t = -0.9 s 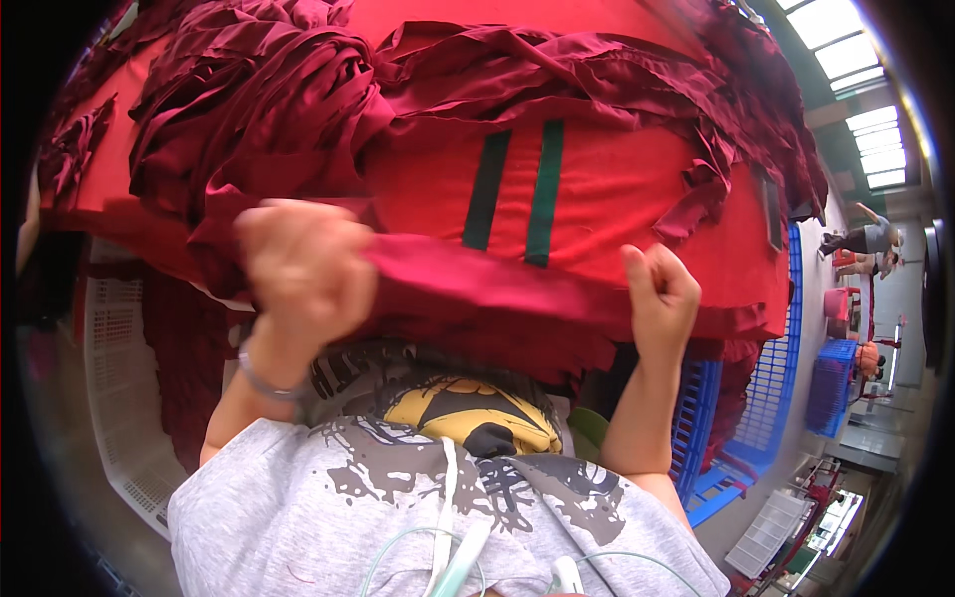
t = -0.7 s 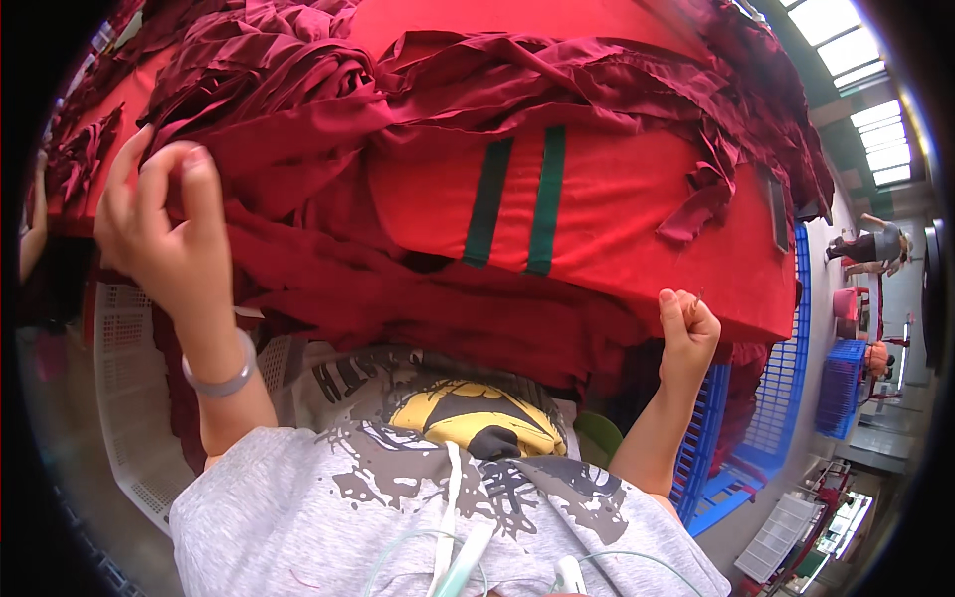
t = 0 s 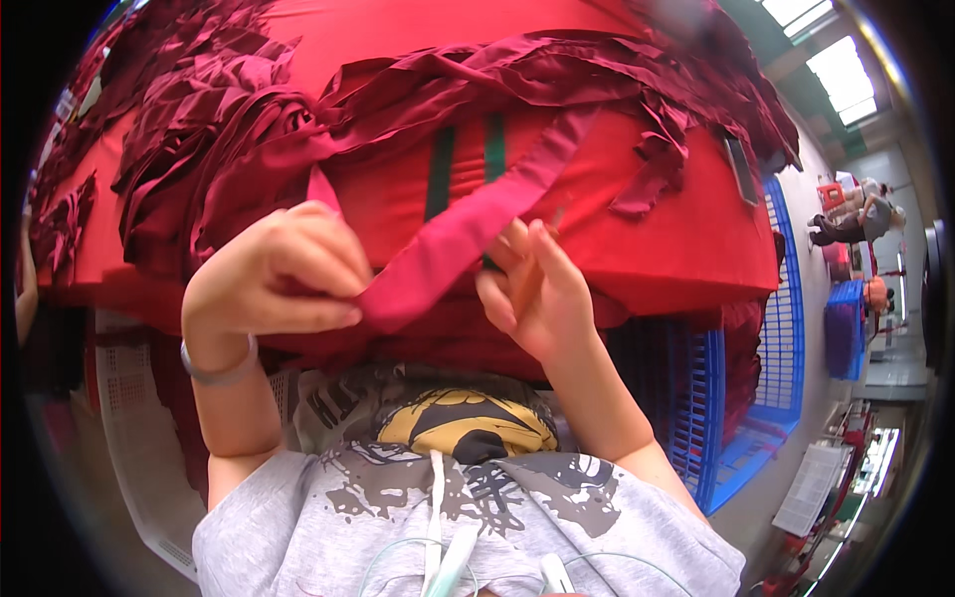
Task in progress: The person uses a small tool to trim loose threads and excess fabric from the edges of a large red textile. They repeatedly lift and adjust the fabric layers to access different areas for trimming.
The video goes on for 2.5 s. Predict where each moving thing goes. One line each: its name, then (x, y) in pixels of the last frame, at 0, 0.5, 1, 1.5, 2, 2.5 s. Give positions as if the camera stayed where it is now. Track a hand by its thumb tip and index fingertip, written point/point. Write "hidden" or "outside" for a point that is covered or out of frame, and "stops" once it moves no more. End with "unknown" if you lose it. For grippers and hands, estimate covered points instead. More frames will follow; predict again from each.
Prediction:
burgundy satin strip: (460, 236) (532, 247) (594, 259) (591, 256) (544, 251) (528, 250)
small thread snips: (540, 243) (746, 274) (799, 286) (723, 249) (489, 244) (473, 243)
left hand: (346, 324)/(348, 302) (338, 265)/(319, 261) (405, 223)/(379, 221) (425, 268)/(445, 236) (463, 301)/(473, 249) (461, 296)/(455, 244)
right hand: (543, 220)/(506, 227) (786, 236)/(777, 218) (781, 275)/(783, 277) (712, 248)/(721, 240) (501, 300)/(500, 256) (489, 298)/(483, 258)

